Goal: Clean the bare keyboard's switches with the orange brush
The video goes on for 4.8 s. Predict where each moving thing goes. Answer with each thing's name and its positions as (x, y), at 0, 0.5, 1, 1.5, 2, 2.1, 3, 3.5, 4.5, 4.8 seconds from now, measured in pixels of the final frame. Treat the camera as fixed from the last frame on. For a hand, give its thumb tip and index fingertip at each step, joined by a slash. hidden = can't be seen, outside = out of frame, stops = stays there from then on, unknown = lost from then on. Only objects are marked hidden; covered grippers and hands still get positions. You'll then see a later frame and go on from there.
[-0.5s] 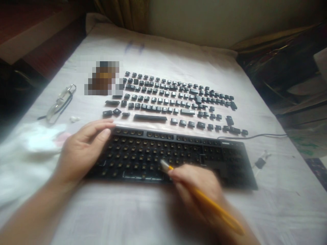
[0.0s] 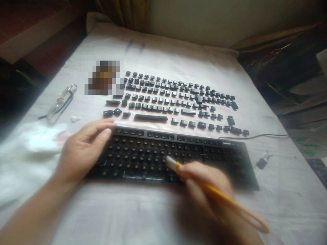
orange brush: (215, 193) (197, 199) (218, 197) (204, 201) (227, 187) (224, 185) (203, 182) (271, 162) (221, 195) (220, 192)
black keyboard without keycaps: (172, 158) (172, 158) (172, 158) (172, 157) (172, 158) (172, 158) (177, 160) (178, 162) stops
left hand: (109, 131)/(113, 126) (110, 131)/(114, 126) (110, 131)/(114, 126) (110, 131)/(114, 126) (111, 131)/(114, 126) (111, 132)/(114, 126) (116, 135)/(119, 130) (120, 137)/(124, 133) (126, 137)/(131, 137) (125, 137)/(130, 137)
right hand: (187, 178)/(179, 175) (176, 183)/(168, 183) (191, 179)/(183, 181) (180, 183)/(174, 185) (195, 170)/(189, 168) (193, 170)/(187, 168) (183, 169)/(175, 170) (224, 153)/(218, 158) (195, 174)/(190, 182) (196, 170)/(191, 178)

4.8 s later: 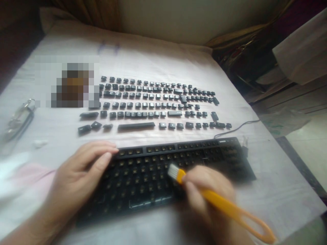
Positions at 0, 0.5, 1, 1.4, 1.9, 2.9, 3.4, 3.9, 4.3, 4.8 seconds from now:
orange brush: (217, 201) (214, 210) (206, 221) (213, 219) (223, 210) (205, 188) (212, 187) (210, 195) (212, 193) (200, 191)
right hand: (191, 180)/(187, 191) (185, 186)/(181, 197) (183, 191)/(178, 207) (186, 194)/(179, 202) (194, 186)/(186, 186) (188, 178)/(179, 175) (191, 173)/(185, 169) (190, 180)/(182, 183) (192, 178)/(182, 175) (183, 178)/(175, 175)

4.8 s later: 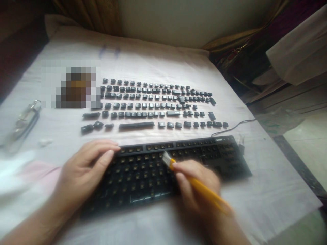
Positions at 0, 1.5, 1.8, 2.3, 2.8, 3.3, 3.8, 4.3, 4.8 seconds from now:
orange brush: (197, 184) (210, 184) (198, 181) (218, 182) (206, 188) (199, 210) (189, 240) outside (190, 243)
right hand: (180, 173)/(173, 170) (186, 174)/(181, 178) (178, 172)/(174, 173) (191, 173)/(185, 175) (186, 178)/(180, 185) (180, 192)/(173, 200) (164, 221)/(163, 211) (145, 240)/(145, 221) (162, 216)/(160, 214)

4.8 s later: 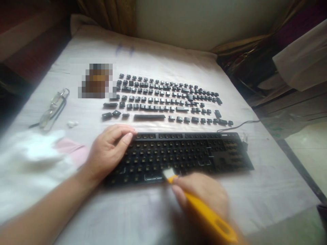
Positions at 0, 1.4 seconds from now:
orange brush: (200, 206) (182, 211)
right hand: (177, 186)/(173, 187) (161, 188)/(154, 193)

